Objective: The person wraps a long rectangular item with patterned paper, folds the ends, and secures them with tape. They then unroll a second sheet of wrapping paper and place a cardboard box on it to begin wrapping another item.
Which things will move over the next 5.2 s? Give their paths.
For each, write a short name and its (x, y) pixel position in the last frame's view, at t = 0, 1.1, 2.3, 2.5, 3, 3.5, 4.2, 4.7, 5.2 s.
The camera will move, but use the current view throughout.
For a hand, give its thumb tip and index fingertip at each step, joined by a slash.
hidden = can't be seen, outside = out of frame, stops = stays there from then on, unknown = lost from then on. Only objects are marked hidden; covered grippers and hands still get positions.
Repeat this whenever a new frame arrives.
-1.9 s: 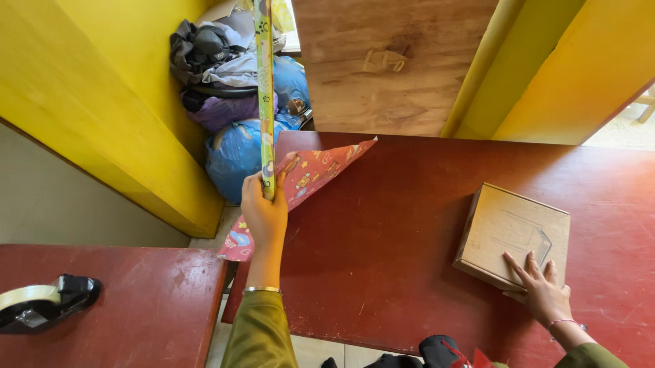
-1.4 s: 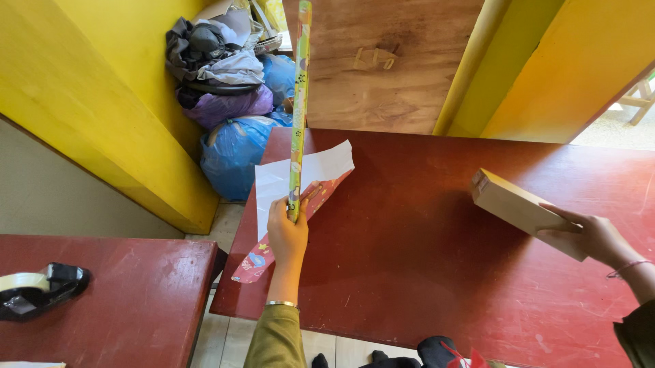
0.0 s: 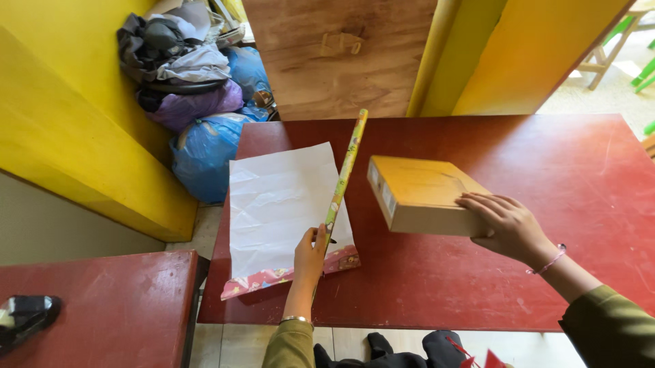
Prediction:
green animal-print wrapping paper roll: (326, 233) (298, 267) outside outside outside outside outside outside outside
flat brown cardboard box: (430, 194) (388, 253) outside outside outside outside stops
left hand: (323, 225)/(324, 234) (299, 276)/(306, 280) outside outside outside outside outside outside outside
right hand: (470, 232)/(459, 200) (445, 294)/(423, 272) outside outside outside outside outside outside outside

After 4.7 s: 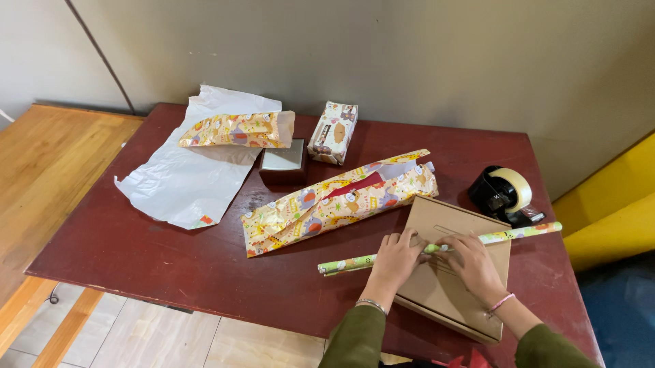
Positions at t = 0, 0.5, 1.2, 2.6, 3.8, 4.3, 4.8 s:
green animal-print wrapping paper roll: (436, 247) (436, 234) (434, 233) (429, 230) stops
left hand: (426, 257)/(426, 243) (419, 240)/(422, 227) (416, 240)/(416, 228) (408, 240)/(410, 227) (404, 244)/(410, 226) (406, 243)/(408, 223) (404, 244)/(406, 216)
right hand: (445, 256)/(441, 244) (441, 243)/(440, 229) (442, 241)/(445, 224) (451, 235)/(458, 220) (432, 251)/(433, 234) (427, 253)/(424, 236) (425, 255)/(420, 236)

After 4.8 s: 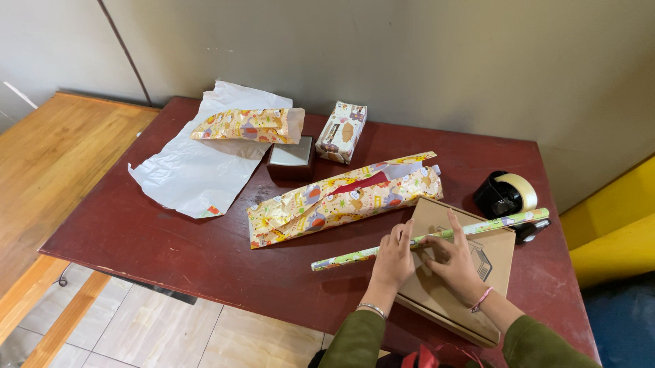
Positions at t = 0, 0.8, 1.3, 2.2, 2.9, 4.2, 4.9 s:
left hand: (407, 249)/(410, 220) (409, 251)/(414, 221) (411, 251)/(406, 239) stops
right hand: (426, 261)/(423, 242) (426, 256)/(421, 242) (432, 253)/(427, 240) (415, 253)/(417, 246) (420, 250)/(421, 241) (420, 254)/(423, 247) (418, 248)/(423, 248)

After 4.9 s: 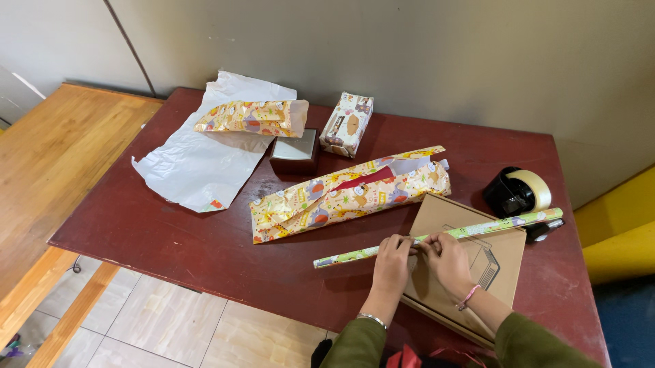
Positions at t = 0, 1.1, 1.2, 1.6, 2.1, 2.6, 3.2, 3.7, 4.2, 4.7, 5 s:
small strip of clear tape: hidden hidden hidden (429, 221) (464, 229) (520, 251) (547, 238) (578, 246) (566, 250) stops
left hand: (407, 252)/(413, 239) (407, 257)/(413, 240) (410, 256)/(414, 242) (410, 253)/(414, 242) (406, 251)/(412, 238) (407, 254)/(414, 238) (415, 252)/(417, 245) stops
right hand: (422, 245)/(428, 245) (427, 249)/(430, 243) (430, 242)/(429, 238) (430, 219)/(433, 220) (482, 225)/(470, 222) (530, 249)/(526, 248) (549, 240)/(550, 243) (584, 243)/(586, 244) (556, 255)/(597, 241) (518, 246)/(511, 243) (469, 238)/(466, 223)

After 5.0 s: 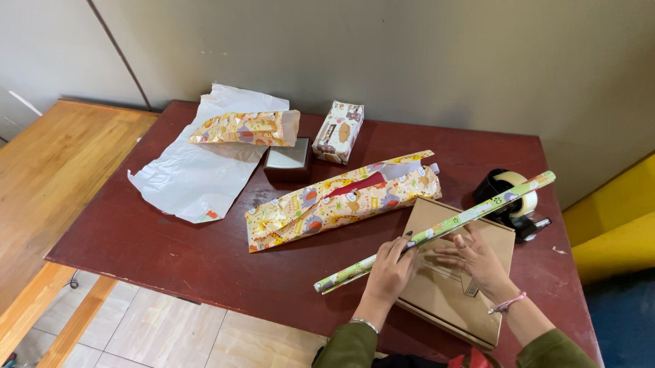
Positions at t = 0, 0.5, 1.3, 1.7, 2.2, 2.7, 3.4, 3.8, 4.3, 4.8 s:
green animal-print wrapping paper roll: (436, 232) (450, 232) (452, 211) (456, 210) (464, 217) (460, 262) (458, 277) (458, 276) (447, 272) (454, 271)
left hand: (412, 255)/(413, 248) (420, 261)/(419, 252) (401, 231)/(404, 208) (404, 244)/(433, 227) (411, 239)/(440, 221) (413, 257)/(438, 249) (440, 254)/(435, 227) (440, 251)/(437, 227) (435, 278)/(438, 254) (434, 296)/(434, 259)
right hand: (460, 238)/(457, 224) (462, 234)/(457, 228) (464, 219)/(455, 211) (465, 220)/(458, 213) (482, 231)/(474, 225) (491, 282)/(517, 269) (491, 310)/(498, 294) (454, 301)/(465, 263) (452, 304)/(458, 241) (444, 270)/(465, 233)

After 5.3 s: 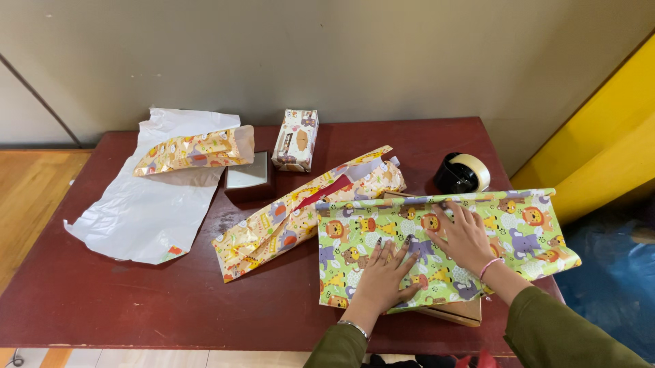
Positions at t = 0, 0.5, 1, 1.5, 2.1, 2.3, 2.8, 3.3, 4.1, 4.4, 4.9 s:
green animal-print wrapping paper roll: (435, 250) (432, 255) (431, 259) (427, 268) (428, 276) (425, 276) (427, 274) (434, 272) (430, 274) (429, 277) (427, 278)
long item wrapped in yellow patterned paper: (308, 213) (308, 213) (308, 213) (308, 213) (308, 213) (308, 213) (308, 213) (308, 213) (308, 213) (301, 210) (280, 201)
left hand: (422, 286)/(417, 251) (411, 295)/(410, 260) (418, 259)/(405, 258) (434, 249)/(409, 207) (425, 237)/(408, 205) (424, 238)/(409, 207) (425, 237)/(410, 205) (413, 226)/(407, 205) (350, 211)/(340, 192) (341, 217)/(310, 171) (311, 222)/(314, 177)
right hand: (427, 232)/(435, 205) (427, 230)/(433, 207) (433, 260)/(428, 226) (429, 266)/(435, 219) (435, 289)/(445, 219) (432, 281)/(444, 217) (429, 241)/(445, 213) (430, 238)/(451, 211) stops

